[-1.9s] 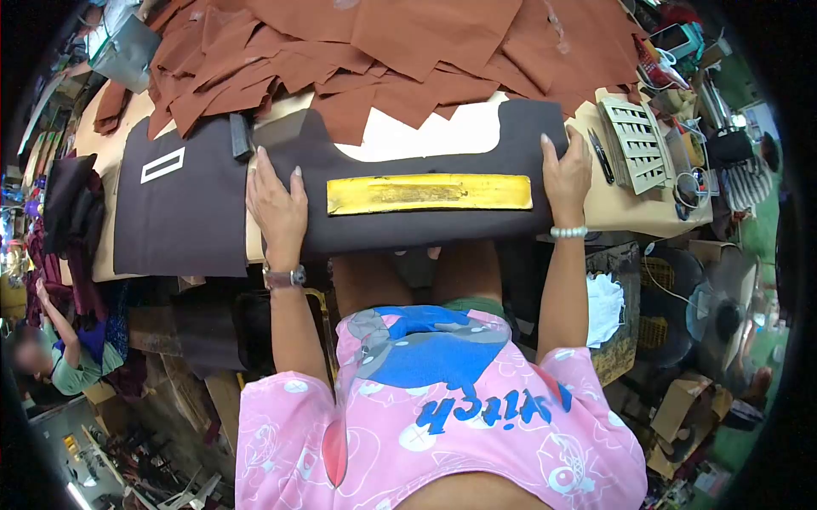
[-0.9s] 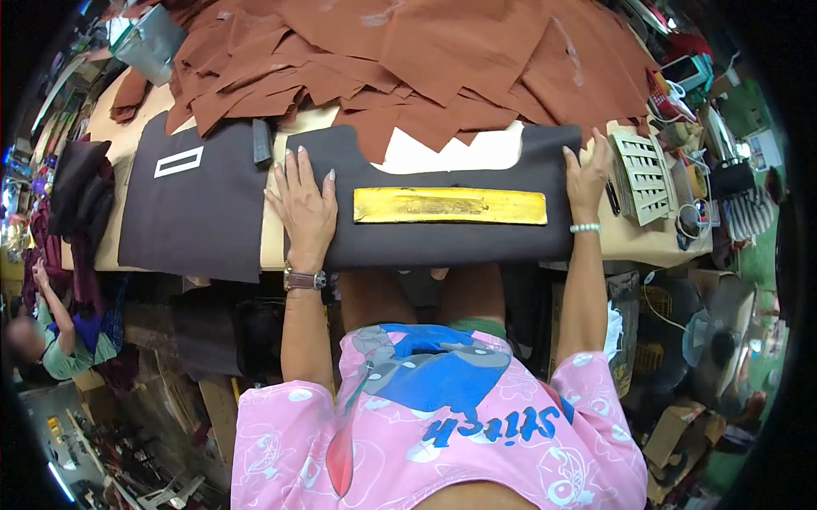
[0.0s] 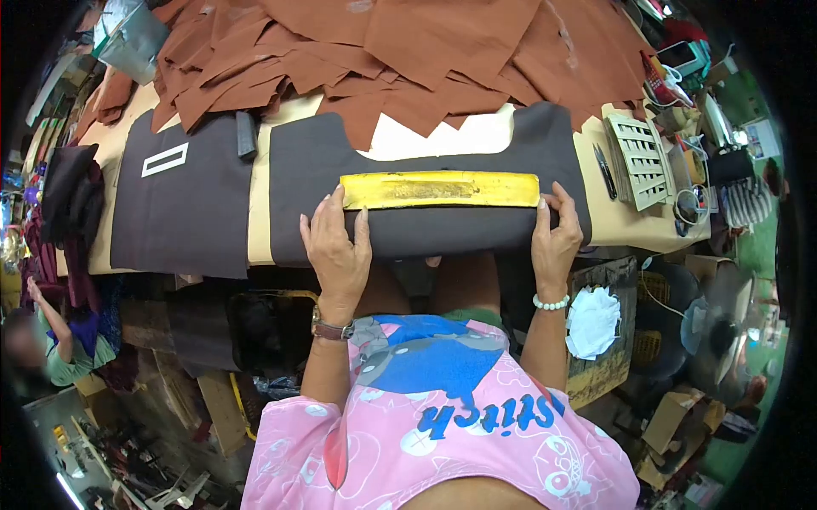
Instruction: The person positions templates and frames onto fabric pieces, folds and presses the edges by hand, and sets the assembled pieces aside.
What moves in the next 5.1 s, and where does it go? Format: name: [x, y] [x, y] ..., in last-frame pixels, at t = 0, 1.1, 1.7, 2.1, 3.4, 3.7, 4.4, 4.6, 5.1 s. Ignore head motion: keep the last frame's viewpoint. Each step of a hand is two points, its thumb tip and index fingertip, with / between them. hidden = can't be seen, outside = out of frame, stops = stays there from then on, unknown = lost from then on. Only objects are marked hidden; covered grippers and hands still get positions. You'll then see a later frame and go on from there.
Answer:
yellow strip template: [440, 189] [440, 180] [437, 179] [436, 179] [436, 177] [436, 177] [450, 176] stops
left hand: [359, 215]/[339, 187] [355, 217]/[341, 189] [354, 216]/[337, 188] [355, 216]/[336, 187] [355, 216]/[349, 193] [356, 216]/[351, 194] [383, 204]/[378, 179] stops
right hand: [545, 204]/[555, 186] [541, 120]/[531, 95] [552, 164]/[558, 149] [550, 188]/[553, 171] [531, 192]/[531, 182] [530, 193]/[530, 183] [592, 176]/[592, 171] [664, 195]/[664, 192] [675, 192]/[675, 190]

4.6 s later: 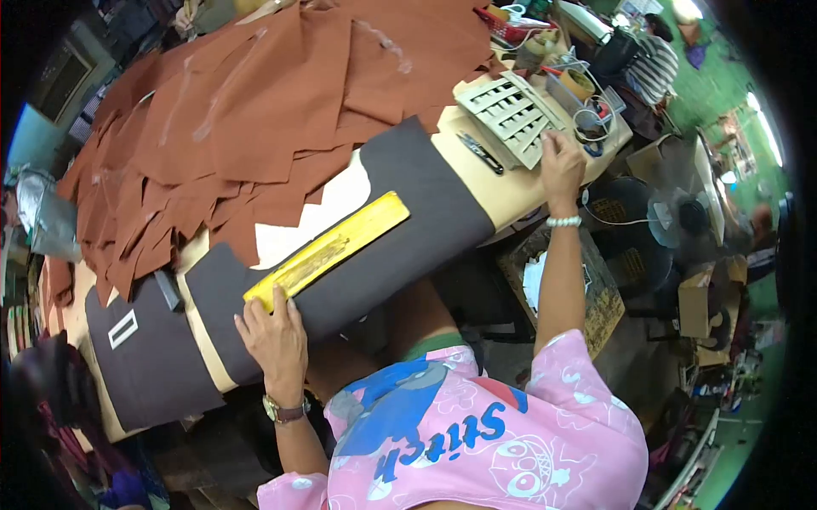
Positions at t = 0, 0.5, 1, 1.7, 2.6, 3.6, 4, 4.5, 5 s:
yellow strip template: [328, 250] [328, 249] [327, 250] [326, 251] [315, 261] stops
white rectangular slotted frame: hidden [547, 110] [514, 58] [491, 96] [340, 282] [338, 284] [329, 289] [339, 285] [339, 282]
left hand: [286, 303]/[273, 285] [286, 302]/[274, 286] [287, 296]/[278, 294] [284, 297]/[277, 292] [286, 316]/[265, 289] [285, 316]/[267, 290] [294, 328]/[294, 309] [301, 336]/[295, 311] [301, 339]/[295, 313]
right hand: [546, 137]/[546, 133] [564, 123]/[565, 120] [555, 91]/[554, 83] [542, 109]/[547, 97] [380, 254]/[388, 222] [383, 249]/[390, 224] [358, 272]/[352, 255] [325, 323]/[331, 267] [315, 339]/[294, 315]

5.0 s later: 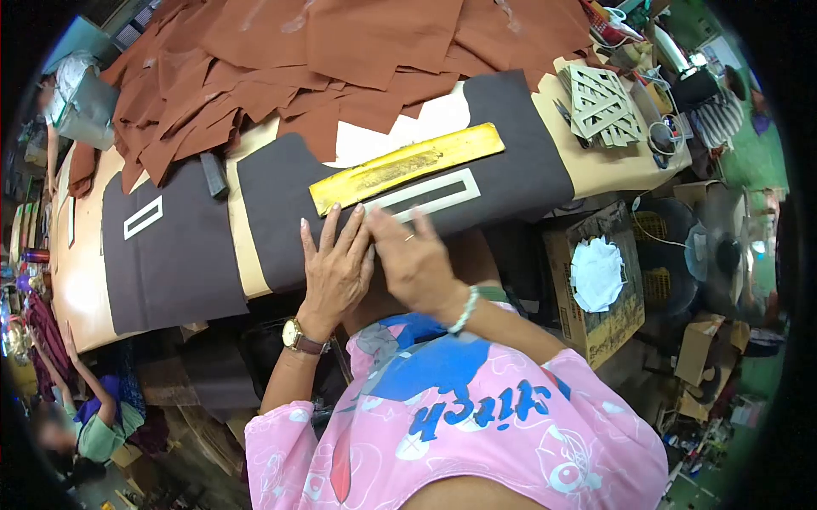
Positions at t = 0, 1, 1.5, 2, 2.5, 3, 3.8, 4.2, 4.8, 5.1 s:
yellow strip template: [407, 166] [495, 130] [512, 146] [533, 90] [530, 115] stops
dark fabric panel with U-shaped cutout: [428, 219] [428, 219] [399, 206] [394, 209] [368, 211] [143, 270] [151, 249] [146, 255] stops
white rectangular slotted frame: [421, 200] [399, 234] [399, 234] [399, 234] [383, 237] [132, 226] [143, 212] stops
left hand: [364, 250]/[367, 220] [305, 223]/[276, 203] [277, 259]/[269, 244] [280, 258]/[269, 241] [254, 268]/[230, 253] [92, 245]/[65, 237] [128, 245]/[116, 260] [117, 302]/[115, 318] [118, 305]/[119, 313] [113, 306]/[114, 309]
right hand: [388, 251]/[372, 220] [513, 158]/[524, 146] [537, 187]/[557, 170] [565, 107]/[570, 95] [514, 128]/[523, 135] [214, 131]/[205, 98] [205, 145]/[189, 113] stops

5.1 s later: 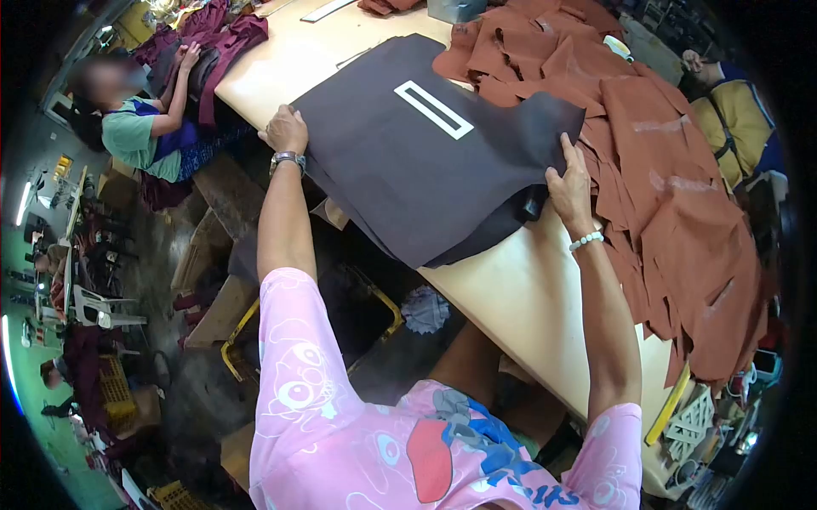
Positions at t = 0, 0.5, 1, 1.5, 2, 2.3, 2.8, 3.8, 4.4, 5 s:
dark fabric panel with U-shaped cutout: [428, 159] [425, 172] [426, 148] [428, 154] [441, 169] [434, 161] [429, 154] [417, 149] [418, 147] [408, 154]
dark gray bar weight: [535, 204] [535, 204] [535, 204] [535, 204] [535, 204] [535, 204] [538, 193] [604, 146] [584, 161] [527, 157]
left hand: [299, 111]/[295, 113] [327, 180]/[340, 162] [321, 179]/[335, 165] [316, 185]/[326, 170] [473, 159]/[476, 135] [519, 186]/[520, 145] [516, 184]/[522, 152] [526, 189]/[517, 151] [549, 179]/[525, 148] [469, 200]/[432, 160]
right hand: [552, 169]/[567, 135] [552, 169]/[565, 135] [551, 169]/[565, 134] [548, 162]/[560, 126] [548, 155]/[558, 119] [558, 153]/[576, 120] [519, 209]/[569, 167] [618, 134]/[606, 136] [599, 146]/[582, 148] [534, 139]/[528, 146]

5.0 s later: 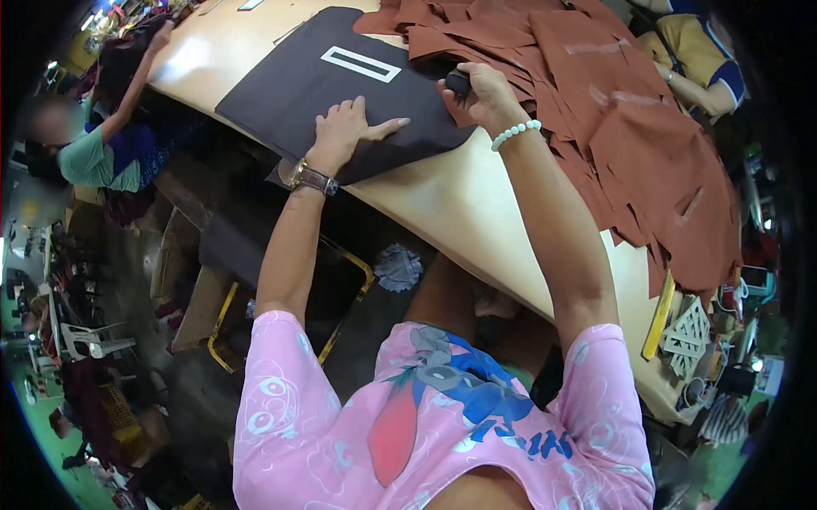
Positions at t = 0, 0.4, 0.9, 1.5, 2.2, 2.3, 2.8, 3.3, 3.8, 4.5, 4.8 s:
dark gray bar weight: [457, 84] [449, 111] stops
plain dark fabric panel: hidden hidden [238, 242] [230, 235] [353, 317] [391, 322] [653, 145] [620, 197] [595, 226] [547, 219] [591, 213]
left hand: [405, 127]/[366, 101] [423, 233]/[413, 203] [282, 248]/[281, 246] [265, 243]/[264, 242] [433, 230]/[430, 220] [500, 244]/[494, 235] [668, 37]/[663, 25] [580, 227]/[597, 222] [594, 189]/[578, 192] [538, 193]/[524, 142] [557, 211]/[571, 185]
right hand: [458, 63]/[454, 72] [447, 122]/[451, 113] [465, 256]/[469, 224] [457, 253]/[465, 221] [438, 235]/[441, 195] [480, 231]/[484, 207] [748, 180]/[750, 165] [660, 332]/[666, 312] [628, 240]/[615, 233] [581, 174]/[613, 138] [634, 223]/[656, 215]

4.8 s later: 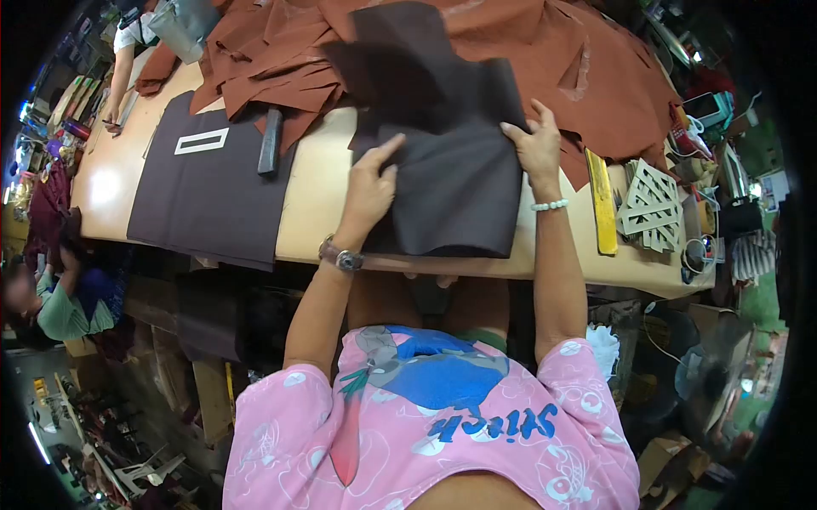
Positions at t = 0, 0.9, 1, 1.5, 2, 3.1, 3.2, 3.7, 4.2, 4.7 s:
plain dark fabric panel: [440, 147] [450, 162] [449, 161] [445, 164] [448, 167] [462, 162] [462, 161] [462, 210] [464, 202] [466, 202]
left hand: [394, 168]/[396, 135] [395, 169]/[399, 145] [394, 169]/[399, 146] [391, 169]/[395, 148] [389, 168]/[393, 142] [525, 252]/[508, 186] [526, 251]/[508, 185] [535, 318]/[527, 258] [535, 319]/[528, 262] [534, 191]/[536, 182]
right hand: [502, 126]/[529, 104] [501, 138]/[544, 120] [500, 137]/[544, 120] unknown

